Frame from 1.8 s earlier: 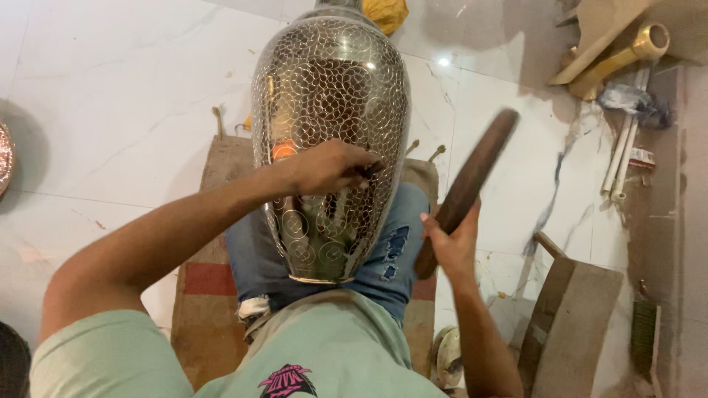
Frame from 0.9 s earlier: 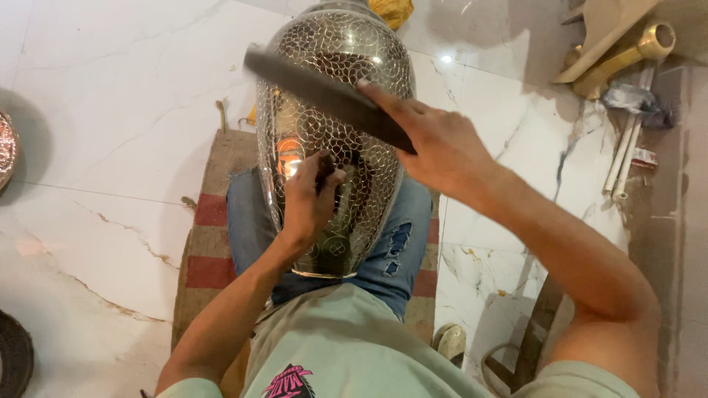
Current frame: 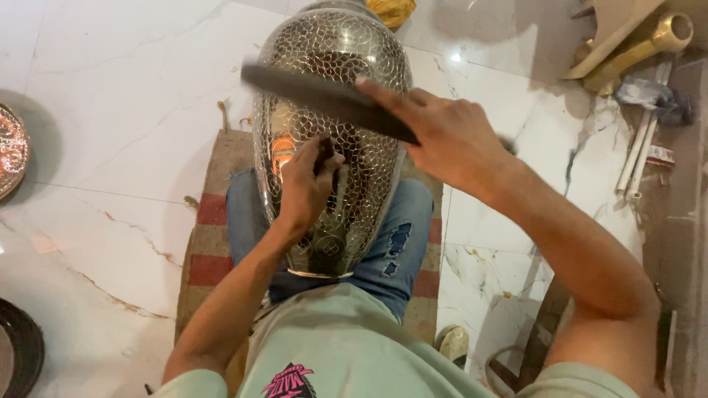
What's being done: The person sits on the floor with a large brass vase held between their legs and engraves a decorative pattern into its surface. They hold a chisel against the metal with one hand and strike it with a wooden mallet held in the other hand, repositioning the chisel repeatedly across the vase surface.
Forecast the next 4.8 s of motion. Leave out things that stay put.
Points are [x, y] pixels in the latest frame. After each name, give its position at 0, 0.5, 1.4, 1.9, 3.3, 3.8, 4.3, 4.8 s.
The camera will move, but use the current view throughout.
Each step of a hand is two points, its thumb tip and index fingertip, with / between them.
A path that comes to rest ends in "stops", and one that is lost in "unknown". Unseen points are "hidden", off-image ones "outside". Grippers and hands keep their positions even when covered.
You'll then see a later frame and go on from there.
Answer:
dark wooden mallet stick: [376, 114] [452, 157] [447, 218] [434, 151] [433, 124] [429, 222] [408, 222] [462, 204]
small metal chisel: [324, 154] [365, 159] [380, 173] [344, 146] [350, 144] [383, 181] [385, 175] [381, 161]
left hand: [334, 157]/[330, 139] [367, 174]/[377, 156] [369, 187]/[386, 178] [353, 162]/[356, 143] [359, 156]/[360, 140] [372, 188]/[388, 184] [374, 187]/[388, 182] [372, 177]/[392, 163]
right hand: [407, 140]/[358, 81] [435, 195]/[464, 147] [413, 231]/[447, 213] [429, 165]/[440, 105] [440, 156]/[432, 99] [405, 244]/[434, 219] [399, 246]/[422, 214] [419, 216]/[451, 197]

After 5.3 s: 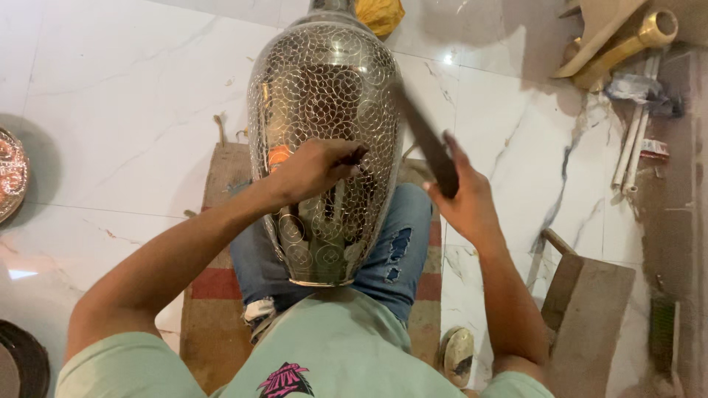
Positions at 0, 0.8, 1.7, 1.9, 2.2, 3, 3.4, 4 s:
dark wooden mallet stick: [431, 151] [427, 139] [429, 138] [438, 134] [438, 170] [428, 112] [436, 153] [389, 271]
small metal chisel: [352, 157] [322, 169] [328, 168] [345, 153] [374, 157] [353, 152] [351, 153] [209, 188]
left hand: [355, 173]/[355, 160] [337, 168]/[326, 152] [343, 161]/[334, 155] [354, 158]/[352, 140] [377, 171]/[387, 152] [361, 163]/[358, 139] [363, 164]/[355, 145] [211, 166]/[207, 161]
right hand: [426, 188]/[451, 133] [424, 148]/[363, 120] [428, 145]/[360, 123] [446, 147]/[404, 108] [439, 193]/[442, 146] [429, 160]/[447, 95] [453, 165]/[413, 122] [411, 275]/[369, 247]

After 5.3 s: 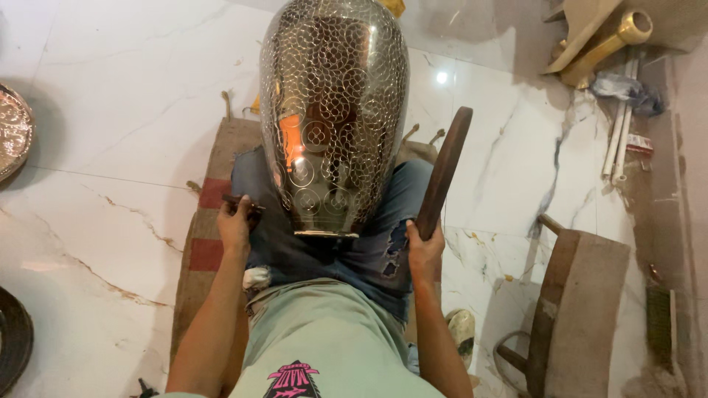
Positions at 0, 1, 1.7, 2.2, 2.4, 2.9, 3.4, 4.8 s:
dark wooden mallet stick: [439, 182] [409, 156] [430, 167] [435, 129] [439, 109] [406, 61] [367, 43] [443, 131]
small metal chisel: [242, 205] hidden [280, 69] [351, 93] [356, 94] [339, 89] [314, 105] [362, 95]
left hand: [247, 183]/[244, 184] [238, 220]/[239, 219] [303, 79]/[291, 61] [357, 111]/[368, 82] [361, 110]/[373, 87] [348, 100]/[352, 80] [328, 108]/[317, 91] [364, 111]/[380, 97]
right hand: [409, 219]/[420, 214] [392, 176]/[404, 179] [401, 192]/[427, 173] [417, 169]/[445, 130] [433, 150]/[461, 102] [427, 101]/[417, 49] [392, 57]/[336, 21] [429, 167]/[454, 127]

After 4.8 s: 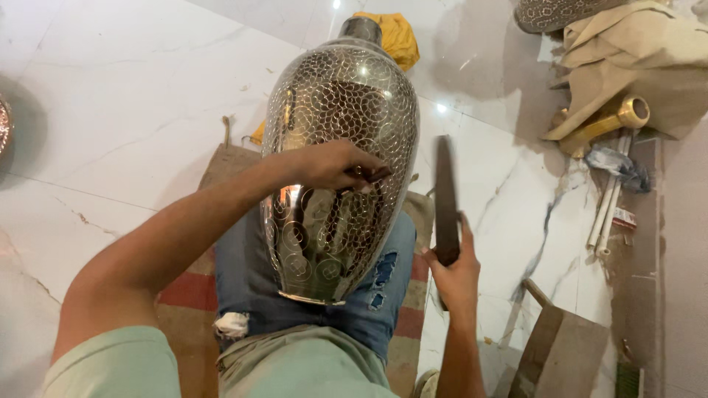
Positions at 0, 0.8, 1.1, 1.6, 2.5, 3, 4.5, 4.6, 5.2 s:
dark wooden mallet stick: [447, 216] [399, 136] [359, 132] [395, 146] [416, 178] [479, 193] [450, 184] [443, 182] [451, 231]
small metal chisel: [371, 175] [320, 168] [305, 182] [316, 178] [363, 166] [372, 168] [367, 163] [376, 170] [396, 181]
left hand: [370, 192]/[389, 178] [337, 170]/[328, 146] [326, 177]/[309, 170] [334, 174]/[324, 174] [368, 179]/[374, 163] [376, 184]/[393, 166] [370, 178]/[384, 160] [374, 181]/[390, 168] [384, 195]/[408, 185]
right hand: [428, 249]/[459, 215] [424, 152]/[374, 106] [396, 140]/[331, 105] [403, 153]/[344, 108] [432, 216]/[437, 164] [432, 214]/[471, 183] [458, 212]/[461, 163] [444, 217]/[471, 171] [421, 259]/[464, 242]

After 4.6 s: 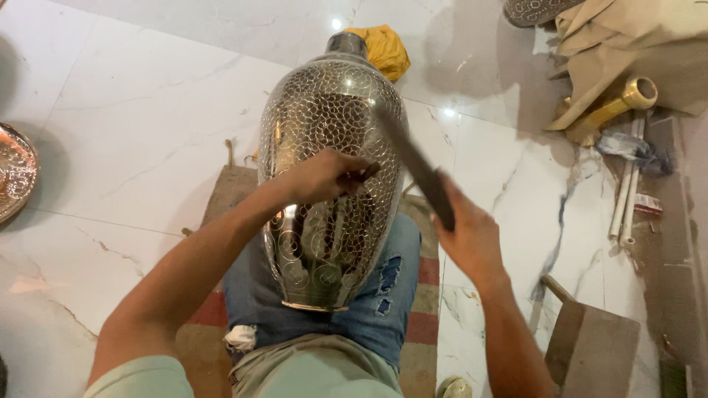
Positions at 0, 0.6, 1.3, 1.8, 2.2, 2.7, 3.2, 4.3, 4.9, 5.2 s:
dark wooden mallet stick: [425, 179] [445, 229] [444, 151] [433, 157] [382, 136] [431, 148] [423, 218] [451, 176] [444, 161] [467, 175]
small metal chisel: [360, 174] [382, 183] [357, 163] [316, 181] [317, 181] [345, 165] [382, 183] [371, 166] [355, 164] [373, 174]
left hand: [359, 185]/[374, 170] [371, 197]/[394, 185] [358, 175]/[365, 160] [337, 176]/[322, 174] [336, 176]/[324, 170] [356, 171]/[350, 156] [379, 189]/[388, 185] [371, 180]/[379, 166] [366, 175]/[363, 150] [381, 187]/[390, 175]
right hand: [430, 213]/[451, 165] [417, 259]/[460, 238] [434, 195]/[445, 142] [441, 172]/[406, 121] [422, 144]/[362, 106] [447, 169]/[423, 117] [424, 247]/[449, 213] [436, 215]/[458, 173] [446, 173]/[459, 117] [448, 220]/[464, 176]

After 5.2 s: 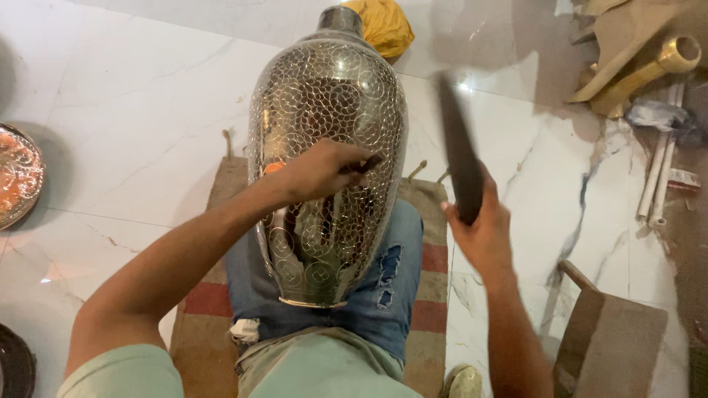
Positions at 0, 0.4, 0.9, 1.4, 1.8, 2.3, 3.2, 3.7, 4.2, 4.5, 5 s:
dark wooden mallet stick: [464, 164] [432, 293] [406, 306] [415, 337] [420, 300] [414, 276] [405, 119] [419, 113] [454, 205] [433, 210] [415, 220]
small metal chisel: [361, 166] [209, 173] [220, 281] [210, 282] [217, 278] [258, 175] [317, 154] [350, 147] [379, 179] [378, 181] [383, 173]
left hand: [369, 181]/[380, 166] [222, 162]/[212, 157] [220, 265]/[218, 258] [204, 250]/[216, 253] [205, 251]/[219, 253] [287, 175]/[276, 163] [338, 156]/[325, 139] [355, 158]/[363, 144] [370, 184]/[377, 184] [366, 194]/[381, 188] [370, 184]/[389, 178]
right hand: [444, 214]/[460, 166] [408, 299]/[426, 283] [384, 308]/[399, 300] [388, 338]/[413, 332] [396, 305]/[408, 306] [400, 279]/[406, 267] [405, 129]/[382, 71] [428, 150]/[442, 92] [413, 234]/[447, 209] [411, 239]/[447, 215] [401, 254]/[437, 217]

